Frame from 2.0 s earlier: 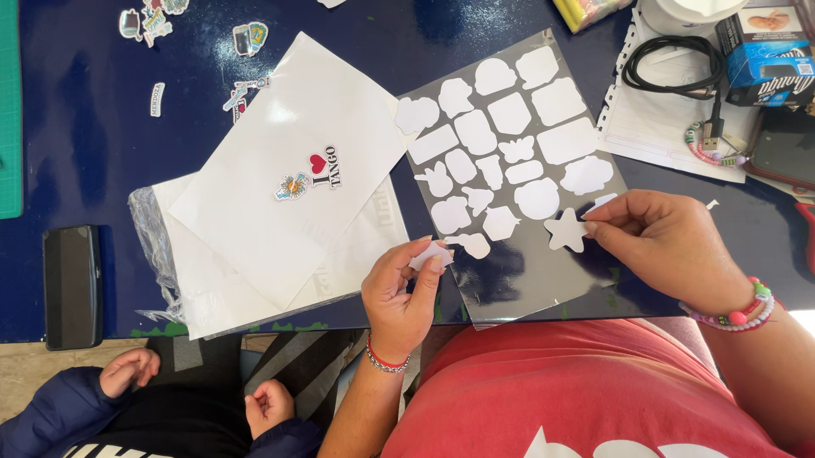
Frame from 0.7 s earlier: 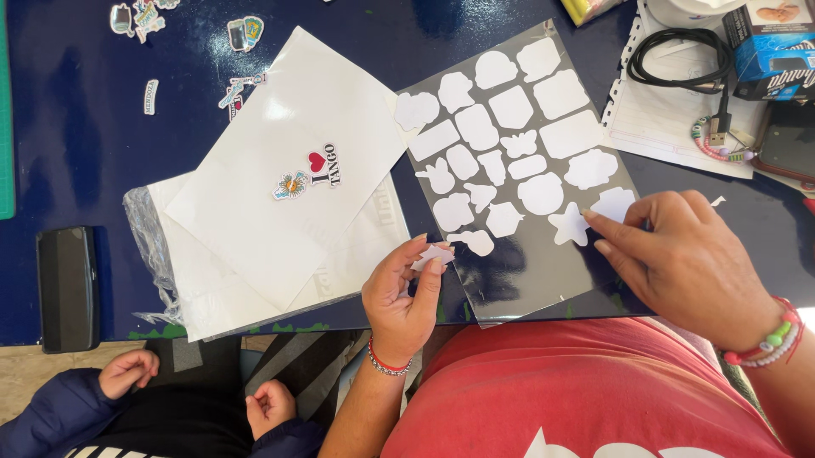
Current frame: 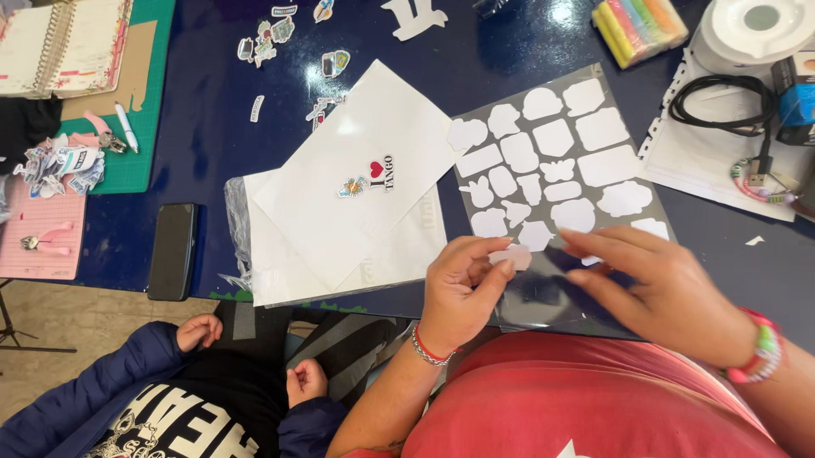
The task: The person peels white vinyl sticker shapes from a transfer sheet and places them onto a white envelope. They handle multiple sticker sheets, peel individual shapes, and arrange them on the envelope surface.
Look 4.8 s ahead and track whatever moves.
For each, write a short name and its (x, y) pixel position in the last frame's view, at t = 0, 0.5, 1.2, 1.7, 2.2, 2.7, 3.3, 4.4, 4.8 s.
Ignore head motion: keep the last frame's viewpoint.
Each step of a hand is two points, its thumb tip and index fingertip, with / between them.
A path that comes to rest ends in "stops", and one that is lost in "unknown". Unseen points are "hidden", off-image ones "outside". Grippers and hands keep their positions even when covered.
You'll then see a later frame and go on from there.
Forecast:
white jagged squarish sticker: (511, 257) (542, 239) (559, 262) (557, 272) (532, 290) (524, 287) stops
left hand: (507, 266)/(506, 240) (534, 244)/(523, 213) (509, 270)/(502, 258) (549, 293)/(536, 262) (511, 324)/(497, 306) (513, 328)/(505, 317) (511, 327)/(503, 316) (513, 328)/(509, 302) (519, 335)/(509, 295)
right hand: (579, 276)/(569, 238) (565, 247)/(553, 232) (570, 254)/(570, 248) (576, 265)/(566, 257) (548, 292)/(533, 274) (535, 287)/(523, 270) (532, 285)/(518, 264) (525, 289)/(523, 260) (542, 298)/(513, 277)

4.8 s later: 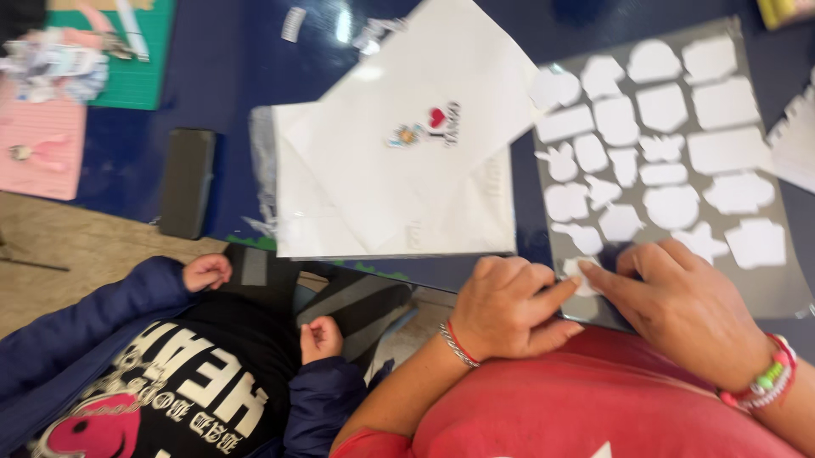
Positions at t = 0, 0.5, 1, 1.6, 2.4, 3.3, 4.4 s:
white bumpy oval sticker: outside outside outside outside outside (651, 260) (646, 261)
left hand: (580, 325)/(576, 280) (422, 77)/(429, 55) outside outside outside (646, 262)/(647, 231) (638, 282)/(632, 283)
right hand: (608, 287)/(579, 259) (702, 227)/(716, 205) (779, 205)/(789, 194) (789, 260)/(798, 252) (763, 232)/(779, 211) (657, 251)/(642, 224) (652, 253)/(655, 248)

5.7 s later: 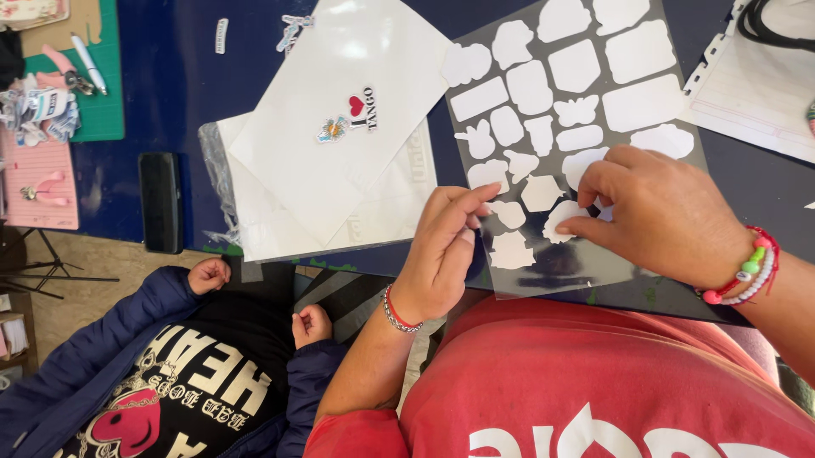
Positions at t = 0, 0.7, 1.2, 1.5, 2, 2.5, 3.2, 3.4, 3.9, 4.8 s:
white rounded rectangle sticker: hidden (533, 223) (671, 227) (680, 240) (628, 241) (617, 249) (727, 180) (753, 187) (587, 263) (551, 256)
small irregular white sticker: hidden hidden hidden hidden hidden hidden (398, 204) (372, 200) (366, 200) hidden
left hand: (466, 231)/(491, 194) (533, 236)/(545, 205) (610, 256)/(626, 232) (613, 271)/(620, 256) (601, 261)/(604, 253) (597, 266)/(603, 255) (427, 186)/(421, 174) (389, 186)/(380, 171) (383, 186)/(373, 174) (486, 274)/(473, 248)
right hand: (563, 230)/(593, 203) (622, 208)/(619, 176) (708, 227)/(697, 210) (714, 238)/(702, 227) (660, 238)/(658, 225) (634, 251)/(633, 233) (742, 189)/(739, 187) (769, 192)/(780, 165) (609, 259)/(600, 248) (574, 252)/(556, 236)

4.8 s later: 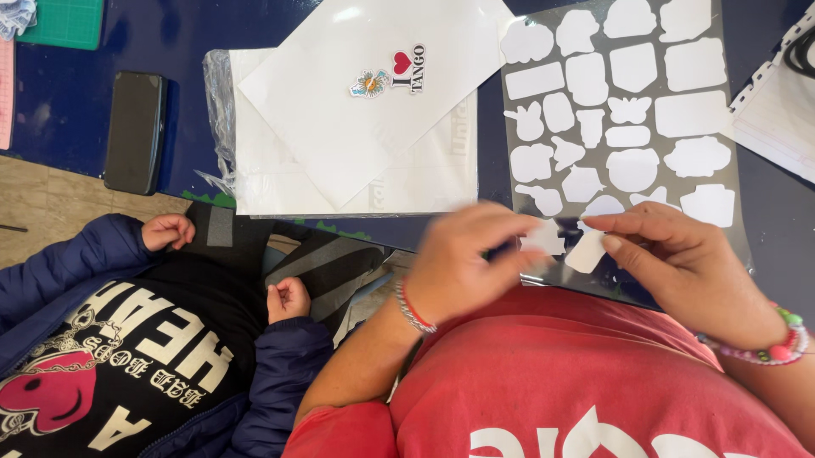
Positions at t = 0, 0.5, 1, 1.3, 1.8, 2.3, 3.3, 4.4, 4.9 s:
white rounded rectangle sticker: (587, 249) (611, 241) (633, 239) (583, 264) (552, 264) (553, 261) (559, 266) stops
left hand: (534, 256)/(526, 226) (531, 303)/(529, 286) (524, 279)/(529, 279) (534, 286)/(529, 284) (531, 280)/(533, 282) (530, 279)/(533, 280) (529, 265)/(524, 238) outside outside
right hand: (613, 247)/(595, 229) (636, 250)/(634, 235) (662, 248)/(660, 231) (614, 266)/(610, 257) (580, 267)/(581, 267) (581, 267)/(581, 261) (589, 282)/(584, 260) (631, 248)/(638, 240) unknown

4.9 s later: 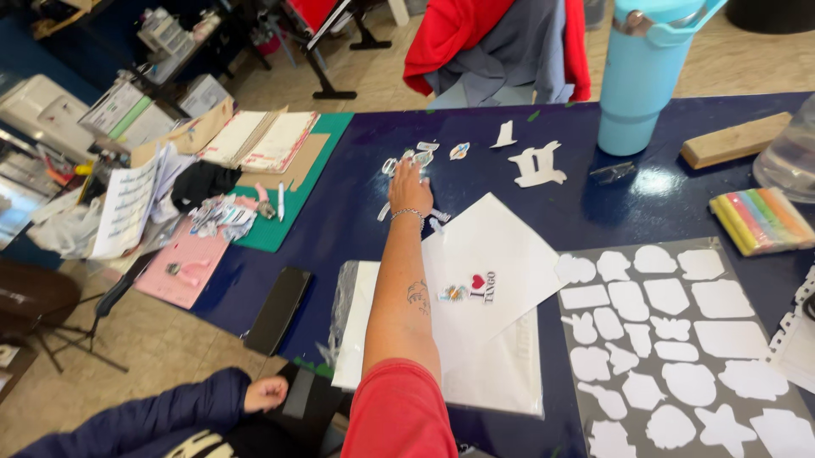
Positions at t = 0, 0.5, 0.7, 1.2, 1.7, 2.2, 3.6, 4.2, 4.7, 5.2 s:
white cloud-shaped sticker: hidden hidden hidden (657, 406) outside outside outside outside outside outside
left hand: (427, 180)/(417, 160) (442, 177)/(439, 175) (433, 179)/(431, 182) (623, 394)/(639, 380) outside/(673, 451) (618, 449)/(613, 440) (626, 448)/(622, 439) outside outside outside

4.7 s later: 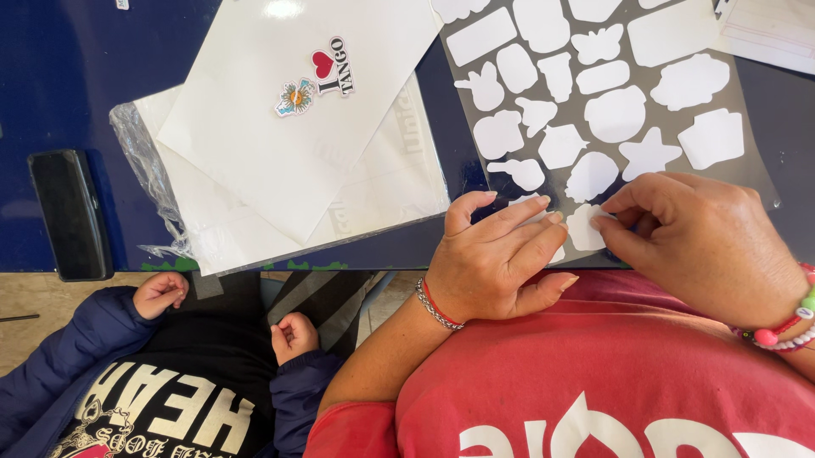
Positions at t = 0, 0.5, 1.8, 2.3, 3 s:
white cloud-shaped sticker: (586, 228) (587, 237) (608, 233) stops
white lobed sticker: hidden hidden hidden (702, 190) (644, 218)
left hand: (575, 274)/(562, 229) (565, 276)/(559, 233) outside (635, 191)/(634, 172) (525, 200)/(514, 197)
right hand: (602, 225)/(619, 214) (618, 235)/(630, 219) unknown

